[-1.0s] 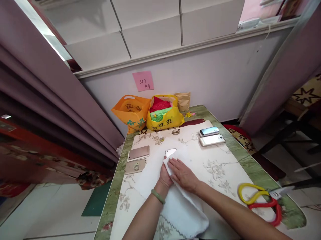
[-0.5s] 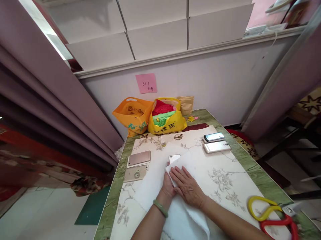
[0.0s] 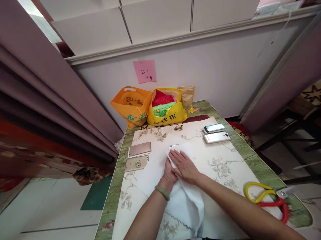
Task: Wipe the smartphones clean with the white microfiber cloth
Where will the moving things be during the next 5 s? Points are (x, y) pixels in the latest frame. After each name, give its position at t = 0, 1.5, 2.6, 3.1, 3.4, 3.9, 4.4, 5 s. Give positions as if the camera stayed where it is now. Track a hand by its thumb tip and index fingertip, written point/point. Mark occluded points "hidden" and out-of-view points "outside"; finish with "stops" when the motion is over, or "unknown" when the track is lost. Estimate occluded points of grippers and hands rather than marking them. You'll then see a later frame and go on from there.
pale gold smartphone: (174, 151) (173, 151) (173, 152) (174, 155) (175, 157) (176, 160) (176, 162) (174, 156)
right hand: (172, 168)/(169, 154) (170, 171)/(170, 152) (180, 174)/(176, 166) (170, 163)/(170, 149) (172, 182)/(171, 162) (173, 179)/(173, 159) (179, 161)/(182, 148) (176, 172)/(175, 173)

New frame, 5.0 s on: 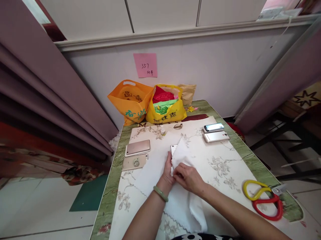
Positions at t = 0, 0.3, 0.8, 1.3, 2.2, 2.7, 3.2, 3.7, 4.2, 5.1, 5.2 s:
white microfiber cloth: (184, 191) (186, 188) (187, 189) (185, 188) (183, 189) (196, 192) (185, 190) (185, 191) (183, 193) (190, 190) (188, 191)
pale gold smartphone: (175, 155) (176, 161) (177, 162) (180, 160) (177, 158) (178, 162) (179, 162) (179, 163) (177, 160) (180, 169) (177, 171)
left hand: (171, 152)/(181, 152) (174, 152)/(183, 151) (175, 152)/(184, 152) (175, 151)/(186, 152) (174, 152)/(185, 153) (172, 152)/(183, 154) (179, 155)/(181, 155) (180, 155)/(180, 157) (176, 153)/(183, 153) (174, 154)/(188, 159) (175, 154)/(186, 157)
right hand: (177, 171)/(176, 172) (179, 149)/(177, 148) (178, 150)/(178, 151) (180, 162)/(179, 163) (178, 171)/(178, 173) (207, 154)/(207, 156) (179, 166)/(175, 165) (178, 159)/(176, 160) (182, 182)/(179, 179) (187, 147)/(185, 147) (180, 153)/(176, 152)

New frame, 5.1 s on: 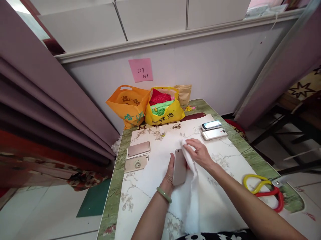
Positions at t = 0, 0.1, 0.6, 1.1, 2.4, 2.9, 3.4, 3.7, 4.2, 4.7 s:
pale gold smartphone: (180, 167) (176, 170) (178, 170) (177, 166) (169, 149) (167, 151) (173, 153) (181, 165) (177, 157) (176, 155)
left hand: (173, 153)/(187, 157) (174, 154)/(185, 155) (182, 163)/(180, 168) (176, 159)/(177, 159) (160, 145)/(163, 145) (175, 151)/(172, 148) (183, 157)/(182, 156) (190, 172)/(189, 171) (173, 156)/(170, 155) (179, 157)/(176, 152)
right hand: (184, 146)/(183, 146) (178, 152)/(175, 151) (179, 155)/(175, 154) (183, 156)/(182, 162) (185, 153)/(183, 159) (183, 153)/(181, 155) (188, 150)/(185, 156) (185, 148)/(184, 154) (193, 147)/(186, 148) (192, 146)/(189, 152)

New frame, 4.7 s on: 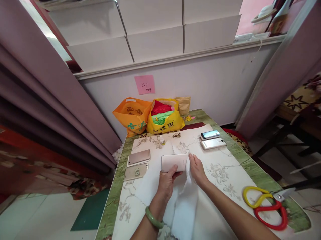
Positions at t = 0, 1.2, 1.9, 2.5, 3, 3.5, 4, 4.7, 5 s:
pale gold smartphone: (174, 163) (169, 162) (180, 172) (170, 165) (174, 171) (176, 167) (180, 168) (180, 161) (183, 172)
left hand: (176, 165)/(174, 161) (169, 159)/(170, 160) (179, 168)/(183, 172) (167, 159)/(170, 162) (180, 170)/(182, 169) (174, 162)/(179, 166) (178, 160)/(182, 165) (180, 162)/(183, 170) (169, 167)/(172, 166)
right hand: (190, 154)/(188, 161) (183, 155)/(183, 162) (184, 151)/(185, 158) (183, 164)/(181, 168) (191, 169)/(188, 164) (184, 171)/(186, 180) (185, 162)/(182, 167) (195, 163)/(190, 165) (195, 158)/(196, 165)

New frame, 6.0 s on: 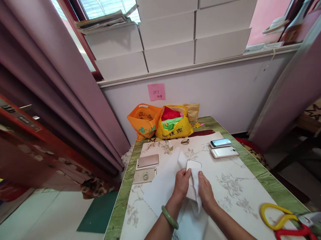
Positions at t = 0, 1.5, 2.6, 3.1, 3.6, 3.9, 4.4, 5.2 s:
white microfiber cloth: (192, 207) (195, 214) (196, 219) (196, 223) (202, 209) (201, 210) (199, 211) (203, 215)
pale gold smartphone: (193, 179) (187, 172) (197, 189) (194, 194) (194, 178) (192, 175) (188, 176) (200, 188)
left hand: (192, 169)/(193, 176) (183, 168)/(185, 171) (199, 191)/(199, 183) (200, 194)/(198, 191) (196, 183)/(192, 177) (194, 178)/(192, 178) (187, 170)/(183, 171) (207, 186)/(205, 181)
right hand: (199, 171)/(193, 173) (206, 180)/(199, 186) (202, 183)/(198, 187) (205, 175)/(202, 181) (211, 174)/(202, 173) (210, 170)/(205, 176) (202, 175)/(198, 179) (208, 170)/(204, 176)

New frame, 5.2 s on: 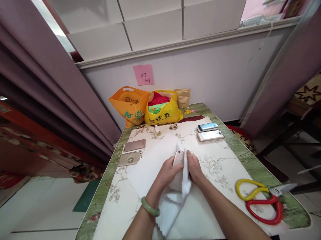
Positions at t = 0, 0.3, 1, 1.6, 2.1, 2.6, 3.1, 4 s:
white microfiber cloth: (178, 192) (177, 189) (173, 187) (176, 187) (178, 188) (178, 188) (176, 191) (177, 187)
pale gold smartphone: (178, 168) (173, 157) (174, 156) (174, 158) (178, 160) (174, 152) (176, 164) (173, 152)
left hand: (183, 166)/(183, 162) (174, 151)/(174, 152) (160, 154)/(169, 155) (179, 160)/(177, 167) (176, 154)/(175, 159) (173, 148)/(173, 154) (179, 158)/(179, 161) (177, 153)/(177, 150)
right hand: (188, 151)/(184, 158) (179, 158)/(177, 163) (190, 149)/(185, 151) (187, 152)/(184, 156) (183, 154)/(181, 157) (181, 154)/(180, 160) (187, 150)/(184, 156) (189, 149)/(183, 150)

